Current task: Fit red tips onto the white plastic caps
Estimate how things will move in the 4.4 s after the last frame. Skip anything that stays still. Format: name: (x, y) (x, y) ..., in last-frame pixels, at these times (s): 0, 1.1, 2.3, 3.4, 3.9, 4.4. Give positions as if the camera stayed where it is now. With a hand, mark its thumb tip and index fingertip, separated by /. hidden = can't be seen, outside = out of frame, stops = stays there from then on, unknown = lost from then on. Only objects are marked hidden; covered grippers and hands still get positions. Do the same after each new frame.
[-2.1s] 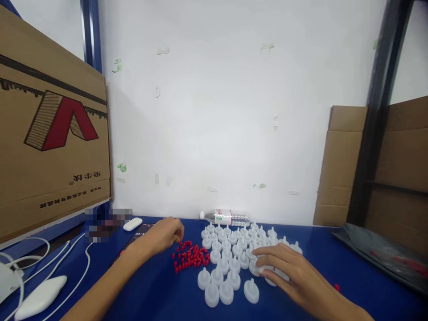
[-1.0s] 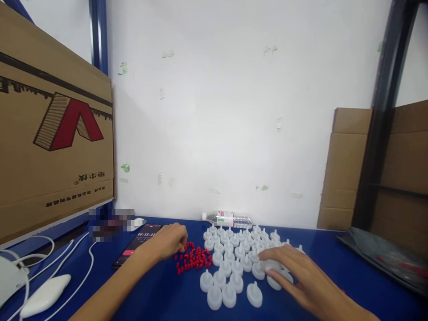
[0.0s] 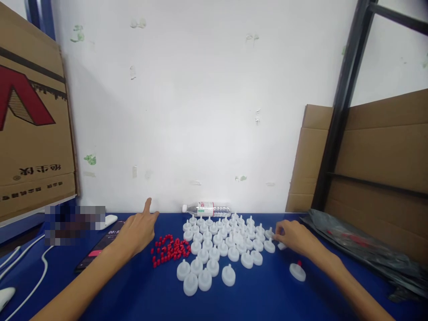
white plastic cap: (282, 243) (250, 230) (262, 221) (262, 225) (267, 220) (274, 222)
left hand: (147, 222)/(154, 219) (216, 281)/(219, 265) (192, 236)/(193, 239) (166, 237)/(170, 243) (164, 223)/(163, 232) (169, 223)/(166, 232)
right hand: (275, 234)/(280, 238) (254, 236)/(249, 238) (257, 226)/(256, 217) (256, 227)/(257, 225) (262, 217)/(261, 217) (271, 216)/(271, 219)

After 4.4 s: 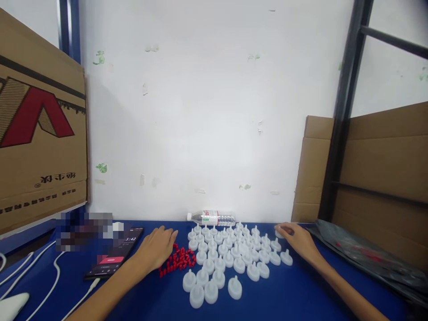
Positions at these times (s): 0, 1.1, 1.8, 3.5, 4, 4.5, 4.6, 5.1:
left hand: (175, 231)/(172, 240) (165, 229)/(170, 224) (168, 221)/(161, 231) unknown
right hand: (276, 226)/(277, 229) (269, 227)/(254, 230) (248, 249)/(245, 254) (277, 230)/(277, 236) (274, 231)/(276, 237) (274, 228)/(275, 235) (274, 228)/(275, 236) (272, 223)/(273, 230)

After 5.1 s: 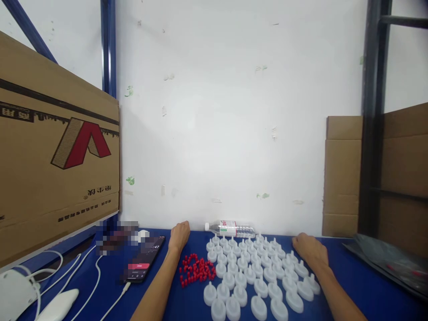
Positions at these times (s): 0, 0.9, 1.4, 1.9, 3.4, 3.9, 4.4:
left hand: (190, 236)/(189, 228) (190, 228)/(198, 224) (187, 230)/(190, 231) (187, 230)/(191, 232) (194, 235)/(195, 226) unknown
right hand: (298, 237)/(300, 244) (292, 237)/(294, 244) (292, 237)/(294, 245) (292, 237)/(294, 244) (290, 237)/(294, 244) (290, 242)/(294, 239) (291, 242)/(294, 238)

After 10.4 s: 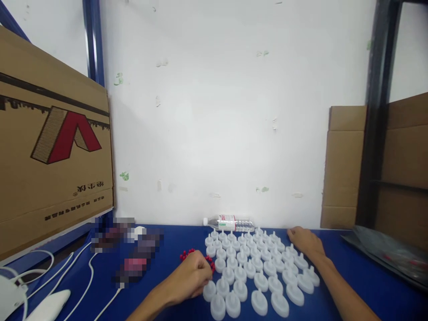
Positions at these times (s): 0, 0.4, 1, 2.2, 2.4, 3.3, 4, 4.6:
white plastic cap: (209, 291) (209, 291) (209, 291) (213, 287) (213, 289) hidden (223, 268) (222, 283)
small red tip: hidden hidden (209, 280) hidden hidden hidden (223, 287) hidden
left hand: (210, 277)/(198, 280) (213, 274)/(196, 275) (210, 277)/(200, 278) (223, 266)/(215, 282) (224, 268)/(215, 287) (213, 249)/(217, 259) (225, 290)/(221, 256) (229, 300)/(216, 290)
right hand: (290, 229)/(292, 236) (290, 229)/(292, 236) (290, 229)/(292, 236) (290, 230)/(292, 236) (289, 230)/(292, 236) (221, 272)/(223, 230) (213, 316)/(214, 282) outside/(220, 302)

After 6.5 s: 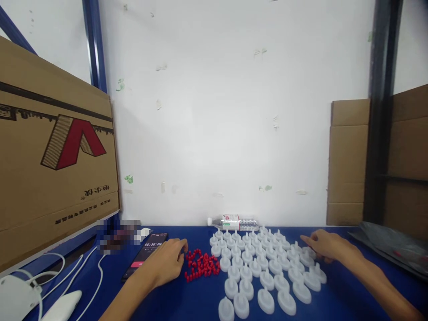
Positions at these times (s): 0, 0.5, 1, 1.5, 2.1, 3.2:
white plastic cap: (234, 274) (234, 274) (234, 274) (235, 269) (240, 266) (234, 280)
small red tip: hidden hidden hidden hidden (233, 261) (237, 289)
left hand: (180, 255)/(187, 255) (185, 252)/(185, 258) (200, 247)/(203, 251) (219, 259)/(227, 259) (233, 261)/(237, 268) (248, 297)/(240, 268)
right hand: (303, 235)/(317, 247) (295, 219)/(299, 225) (245, 266)/(238, 272) (237, 283)/(233, 271) (238, 279)/(244, 281) (247, 293)/(251, 315)

